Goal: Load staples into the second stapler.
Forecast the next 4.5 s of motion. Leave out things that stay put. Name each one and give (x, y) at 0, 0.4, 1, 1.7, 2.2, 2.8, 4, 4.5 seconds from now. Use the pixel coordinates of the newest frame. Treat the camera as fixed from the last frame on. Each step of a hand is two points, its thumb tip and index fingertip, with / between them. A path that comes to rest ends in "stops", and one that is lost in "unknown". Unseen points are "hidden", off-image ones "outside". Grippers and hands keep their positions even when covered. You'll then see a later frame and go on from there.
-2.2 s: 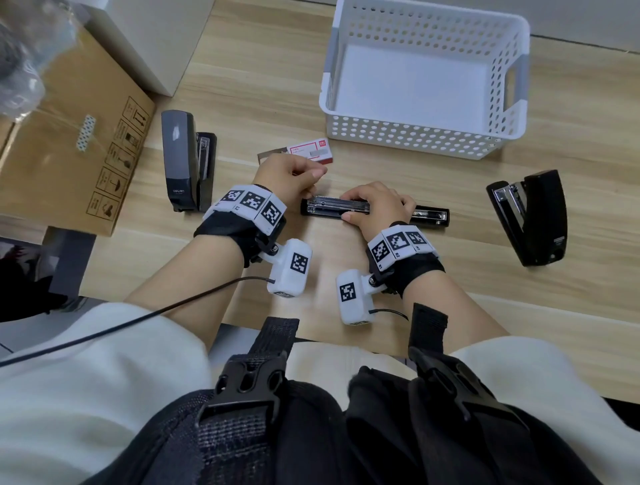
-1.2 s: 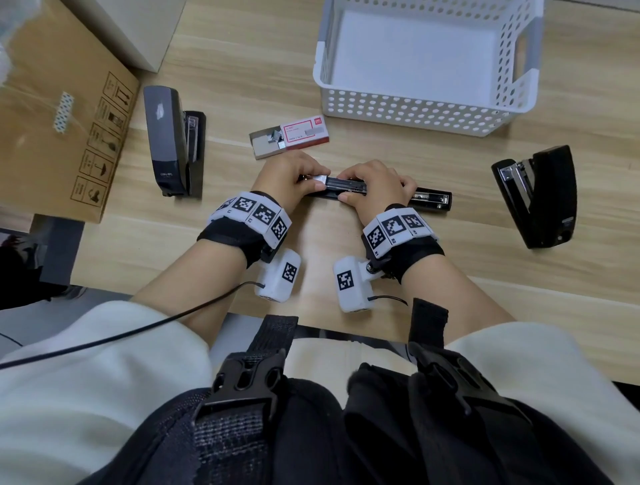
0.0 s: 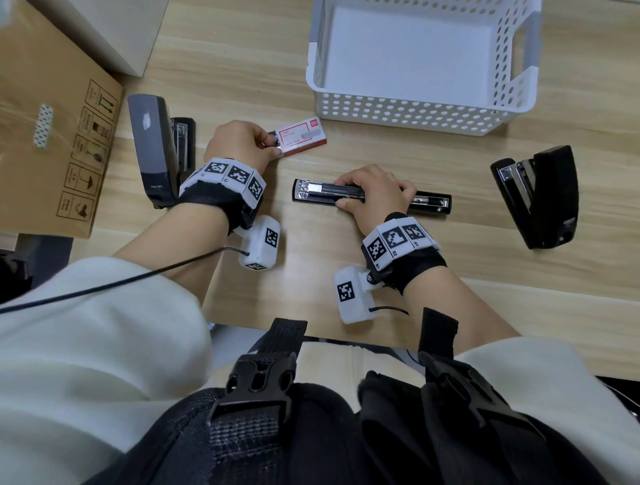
short silver staple strip: hidden hidden (272, 144) hidden hidden (322, 166) (328, 188) (335, 188)
left hand: (280, 148)/(273, 144) (273, 145)/(269, 150) (271, 151)/(267, 139) (288, 141)/(298, 137) (324, 161)/(323, 156) (324, 175)/(329, 160) (332, 197)/(333, 174) (340, 184)/(333, 171)

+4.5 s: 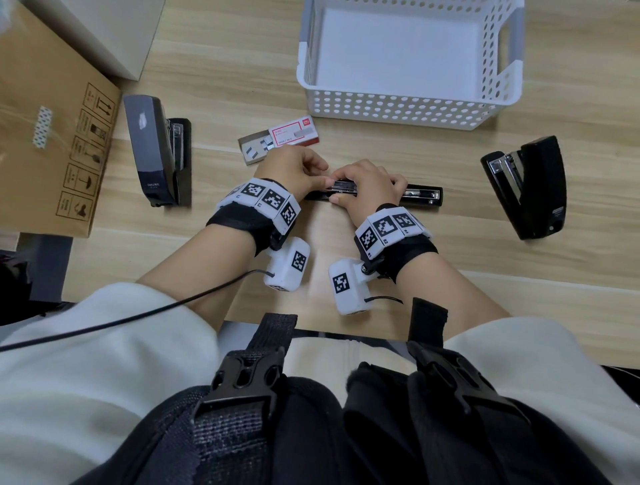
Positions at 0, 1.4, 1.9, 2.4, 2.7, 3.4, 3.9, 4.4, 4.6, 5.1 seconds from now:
short silver staple strip: (329, 184) (311, 183) hidden hidden hidden hidden hidden hidden hidden hidden
short silver staple strip: hidden hidden (269, 149) (274, 151) (277, 152) (275, 143) (270, 138) (269, 138) (271, 137) (321, 178)
left hand: (333, 179)/(326, 167) (271, 145)/(271, 132) (271, 154)/(270, 139) (272, 151)/(274, 141) (276, 152)/(275, 144) (274, 147)/(269, 143) (269, 143)/(267, 142) (275, 146)/(266, 138) (276, 151)/(268, 142) (322, 186)/(326, 169)

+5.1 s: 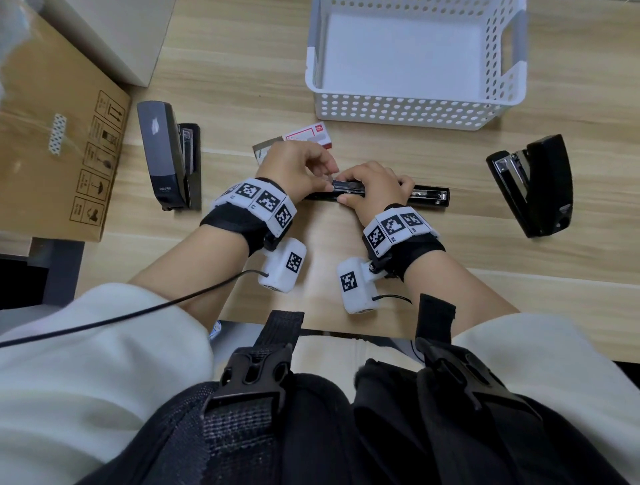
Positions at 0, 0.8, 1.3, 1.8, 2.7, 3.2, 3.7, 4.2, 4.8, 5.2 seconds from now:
short silver staple strip: hidden hidden hidden hidden hidden hidden hidden (290, 155) (289, 156) (294, 127)
left hand: (330, 187)/(334, 171) (337, 191)/(342, 176) (335, 191)/(338, 179) (337, 191)/(336, 181) (263, 143)/(266, 136) (278, 158)/(284, 146) (285, 155)/(276, 153) (292, 159)/(285, 150) (293, 156)/(285, 148) (286, 125)/(290, 120)

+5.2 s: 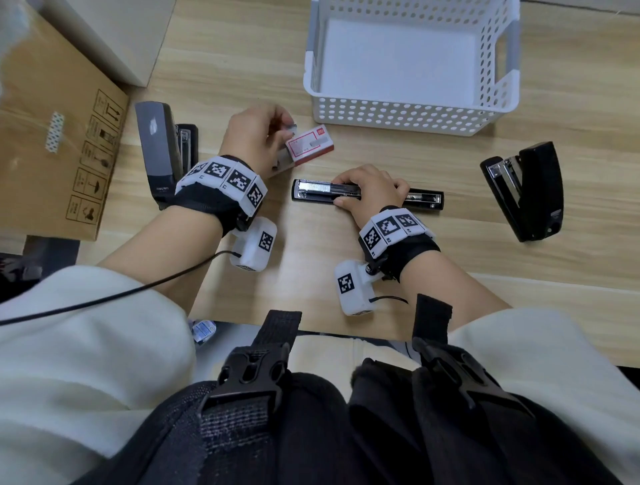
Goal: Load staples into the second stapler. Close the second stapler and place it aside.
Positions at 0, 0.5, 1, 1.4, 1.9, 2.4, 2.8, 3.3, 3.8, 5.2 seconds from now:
slim black stapler: (360, 194) (362, 198) (362, 198) (360, 194) (358, 193) (372, 195) (370, 198) (362, 185) (323, 179) hidden
short silver staple strip: (292, 130) (331, 148) (343, 177) (340, 189) (336, 188) hidden hidden hidden hidden hidden
left hand: (283, 128)/(288, 123) (326, 151)/(333, 163) (330, 175)/(331, 163) (316, 193)/(320, 178) (316, 193)/(320, 177) (321, 201)/(337, 174) (322, 200)/(337, 186) (322, 194)/(336, 183) (309, 195)/(313, 185) (243, 113)/(249, 70)
right hand: (335, 196)/(332, 184) (336, 172)/(334, 146) (339, 175)/(341, 165) (338, 188)/(338, 180) (334, 187)/(334, 179) (377, 209)/(374, 179) (398, 212)/(401, 188) (370, 187)/(362, 155) (324, 193)/(315, 166) (332, 133)/(327, 115)

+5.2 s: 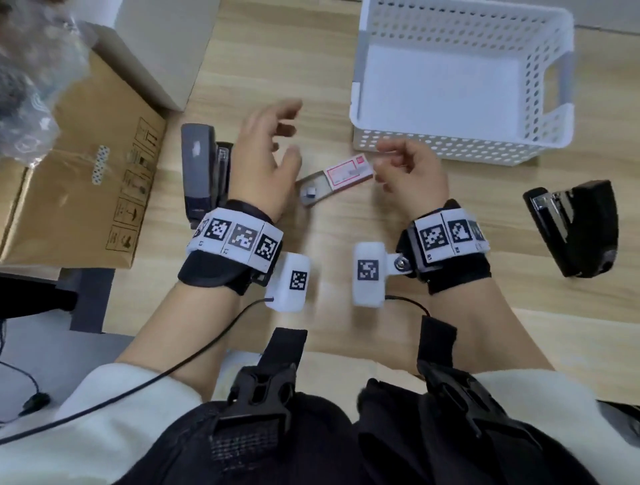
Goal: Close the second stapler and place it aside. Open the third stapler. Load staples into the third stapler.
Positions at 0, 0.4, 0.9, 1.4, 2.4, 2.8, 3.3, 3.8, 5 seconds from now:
large black stapler: (578, 229) (587, 211) (538, 214) (407, 215) (404, 219) (394, 216) (386, 216) (391, 219) (392, 219)
left hand: (291, 151)/(299, 107) (513, 199)/(537, 180) (519, 228)/(510, 213) (395, 231)/(386, 216) (372, 239)/(376, 212) (364, 232)/(364, 214) (333, 225)/(329, 208) (304, 189)/(303, 179) (323, 188)/(323, 179)
right hand: (376, 166)/(374, 150) (572, 214)/(631, 183) (541, 223)/(551, 200) (403, 234)/(403, 202) (449, 232)/(454, 206) (414, 234)/(385, 203) (399, 236)/(378, 208) (406, 237)/(383, 212) (404, 238)/(384, 212)

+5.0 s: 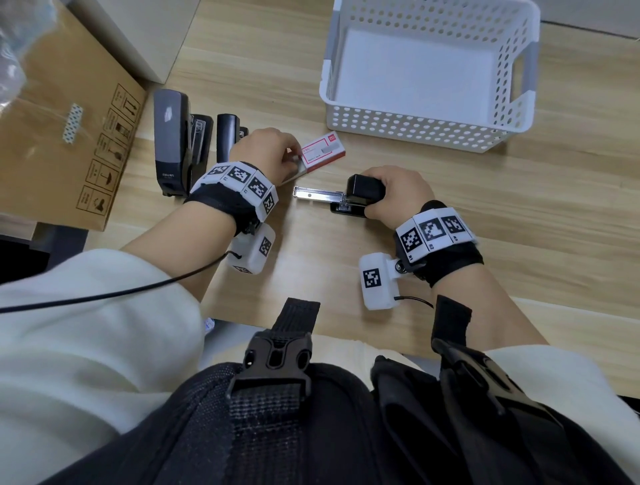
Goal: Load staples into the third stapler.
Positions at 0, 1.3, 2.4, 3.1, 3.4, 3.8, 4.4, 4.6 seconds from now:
left hand: (297, 161)/(299, 153) (316, 200)/(309, 186) (320, 190)/(313, 178) (279, 154)/(288, 150) (292, 168)/(293, 159) (292, 158)/(286, 157) (292, 158)/(286, 154) (290, 147)/(287, 150)

